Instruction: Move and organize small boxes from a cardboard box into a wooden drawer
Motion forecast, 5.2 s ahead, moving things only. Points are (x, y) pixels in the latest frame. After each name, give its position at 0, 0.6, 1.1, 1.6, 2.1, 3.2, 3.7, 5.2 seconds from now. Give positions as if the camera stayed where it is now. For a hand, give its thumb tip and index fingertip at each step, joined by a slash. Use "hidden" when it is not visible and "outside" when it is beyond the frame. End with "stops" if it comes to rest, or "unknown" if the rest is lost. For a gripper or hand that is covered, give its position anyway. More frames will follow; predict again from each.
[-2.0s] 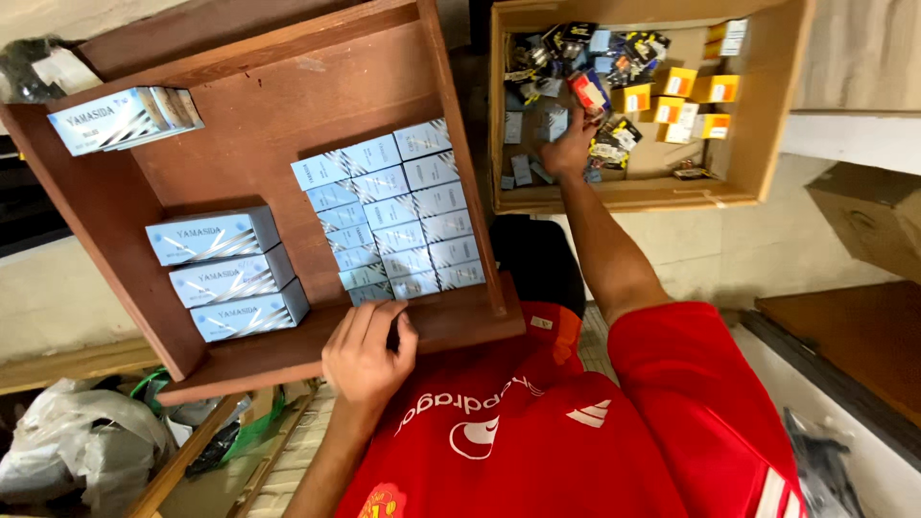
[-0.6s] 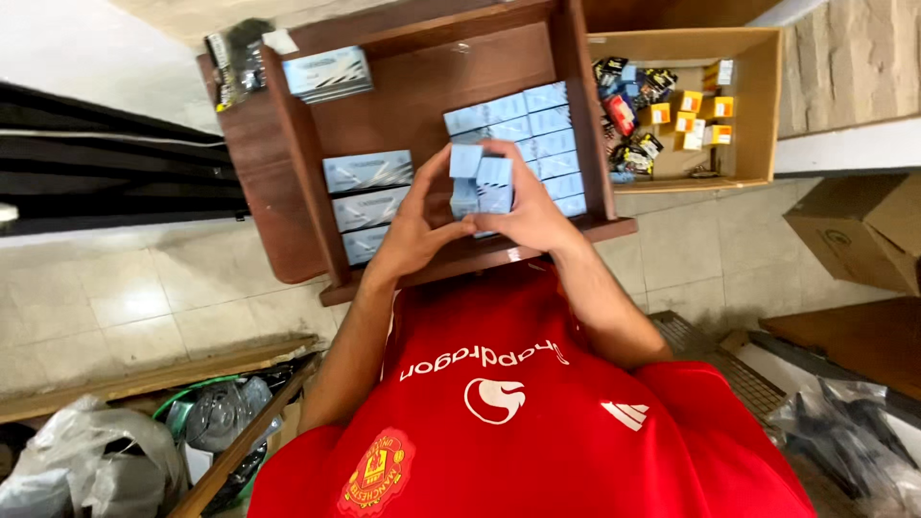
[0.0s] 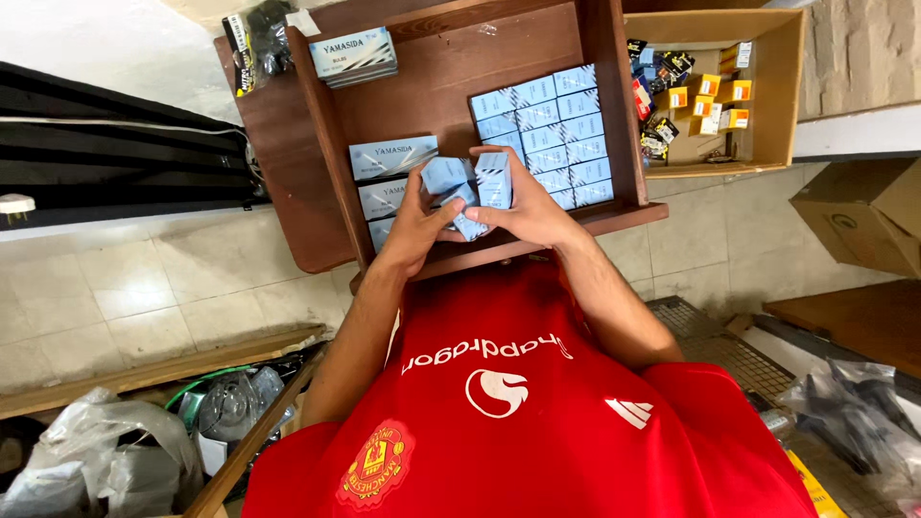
bunch of small blue boxes: (492, 181) (573, 103) (612, 96) (584, 120) (589, 123) (592, 118) (603, 139) (494, 86)
small blue bulb box: (442, 174) (390, 179) (395, 166) (400, 152) stops
small blue bulb box: (463, 211) hidden hidden (403, 199) stops
left hand: (459, 197)/(437, 161) (405, 200)/(378, 166) (463, 188)/(425, 147) (502, 149)/(461, 131) (508, 138)/(490, 127) (532, 114)/(488, 115) (522, 115)/(490, 102) (462, 101)/(482, 62)
right hand: (466, 216)/(473, 153) (542, 138)/(558, 93) (584, 124)/(593, 83) (557, 143)/(573, 98) (560, 143)/(576, 105) (564, 144)/(575, 106) (572, 162)/(584, 124) (495, 162)/(483, 94)

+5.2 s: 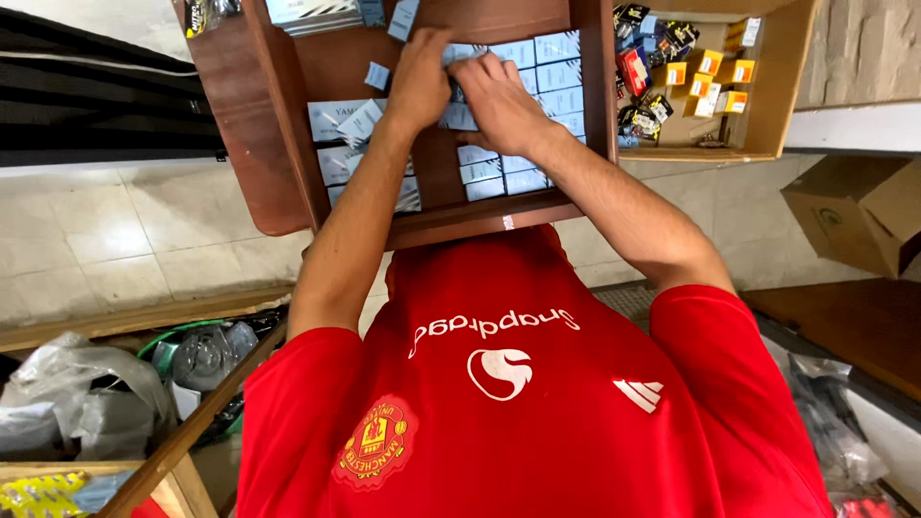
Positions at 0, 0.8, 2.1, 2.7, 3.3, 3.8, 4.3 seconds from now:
small blue bulb box: hidden hidden (467, 102) (472, 109) (438, 175) (420, 202) (397, 209)
left hand: (432, 73)/(455, 31) (437, 72)/(468, 44) (457, 116)/(450, 92) (481, 123)/(463, 95) (429, 191)/(423, 171) (414, 217)/(404, 192) (394, 224)/(378, 201)
right hand: (462, 143)/(451, 69) (476, 124)/(477, 93) (481, 146)/(478, 108) (520, 108)/(540, 81) (458, 128)/(428, 72) (471, 121)/(437, 82) (470, 120)/(436, 89)

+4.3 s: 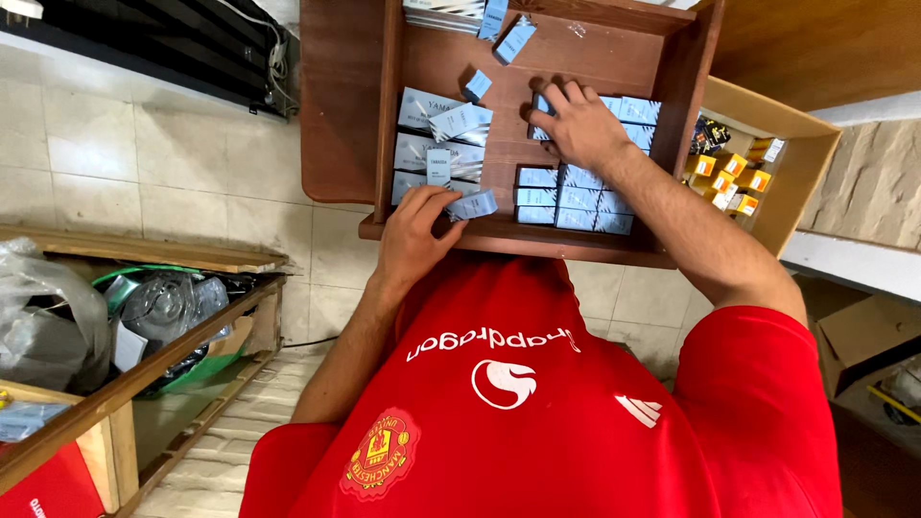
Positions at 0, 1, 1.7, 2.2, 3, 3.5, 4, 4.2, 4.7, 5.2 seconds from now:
small blue bulb box: (472, 206) (477, 213) (478, 211) (479, 211) (483, 163) (488, 163) (493, 163) (496, 163) (458, 145) (412, 124)
bunch of small blue boxes: (537, 196) (537, 196) (537, 196) (537, 196) (537, 196) (537, 196) (529, 196) (527, 192) (527, 168) (601, 123)
left hand: (463, 219)/(458, 192) (467, 223)/(465, 198) (469, 223)/(464, 199) (469, 222)/(464, 199) (469, 174)/(480, 144) (551, 150)/(539, 97) (511, 155)/(536, 113) (480, 173)/(511, 150) (408, 133)/(441, 95) (445, 171)/(475, 166)
right hand: (546, 147)/(526, 110) (531, 166)/(521, 138) (518, 158)/(518, 123) (525, 164)/(520, 103) (595, 111)/(610, 79) (579, 139)/(588, 110) (548, 221)/(514, 179) (546, 218)/(517, 191) (533, 204)/(520, 148) (595, 154)/(622, 93)

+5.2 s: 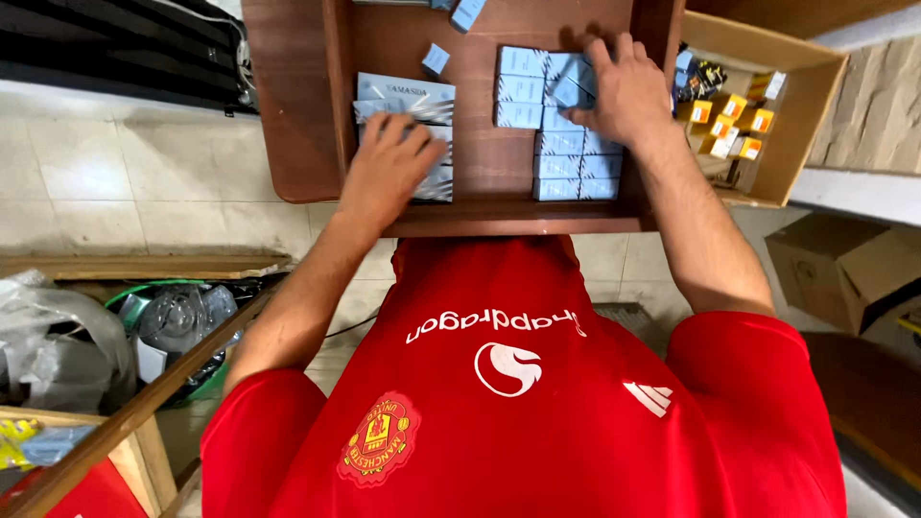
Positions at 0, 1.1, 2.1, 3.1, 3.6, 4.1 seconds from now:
left hand: (409, 159)/(439, 149) (537, 140)/(493, 77) (514, 159)/(559, 63) (652, 197)/(658, 192) (651, 177)/(647, 175) (659, 175)/(655, 175)
right hand: (567, 119)/(588, 48) (570, 123)/(583, 43) (703, 179)/(735, 170) (690, 107)/(689, 85) (693, 79)/(691, 49) (684, 91)/(689, 57)

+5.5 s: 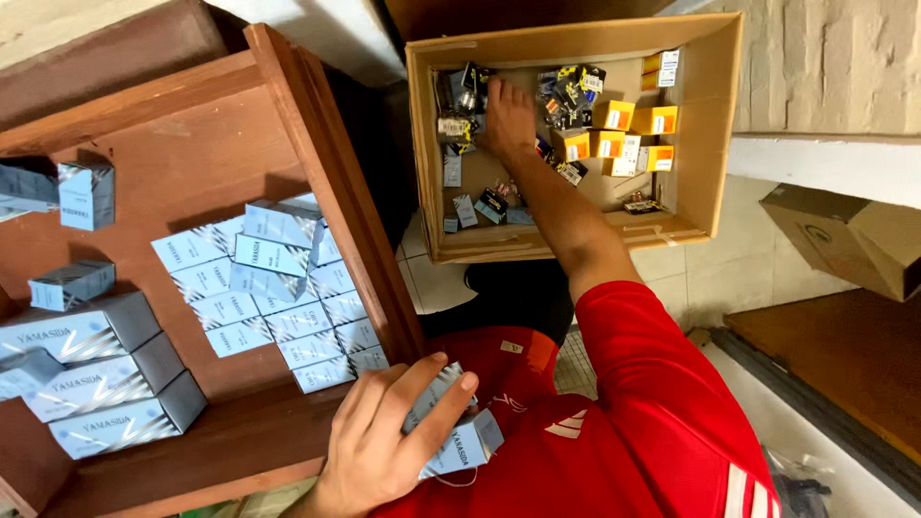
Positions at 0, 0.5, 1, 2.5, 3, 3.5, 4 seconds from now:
handful of small blue boxes: (453, 424) (452, 430) (448, 423) (284, 454) outside outside (225, 382)
handful of small blue boxes: hidden hidden (468, 117) (368, 367) (6, 389) outside outside
left hand: (454, 392)/(466, 372) (449, 399)/(461, 383) (433, 400)/(451, 382) (272, 472)/(258, 439) outside outside (201, 406)/(200, 382)
right hand: (482, 139)/(496, 84) (468, 135)/(491, 89) (456, 126)/(488, 108) (347, 411)/(351, 281) (9, 424)/outside outside (183, 503)/outside

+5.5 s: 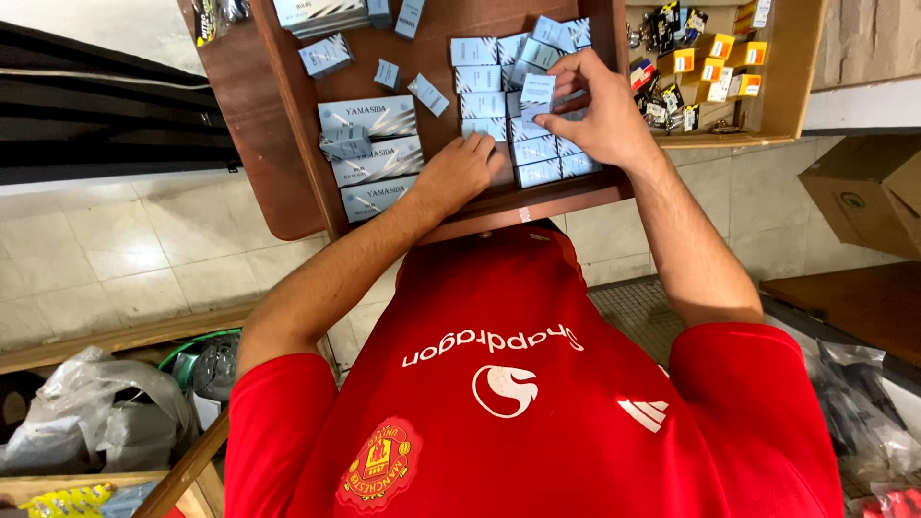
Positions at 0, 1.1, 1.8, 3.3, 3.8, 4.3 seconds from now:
left hand: (483, 166)/(489, 164) (476, 162)/(460, 96) (467, 142)/(467, 117) (521, 118)/(479, 108) (517, 114)/(479, 99) (494, 141)/(478, 108)
right hand: (537, 123)/(553, 79) (478, 136)/(453, 78) (484, 125)/(450, 75) (641, 40)/(645, 37) (611, 38)/(614, 20) (725, 19)/outside

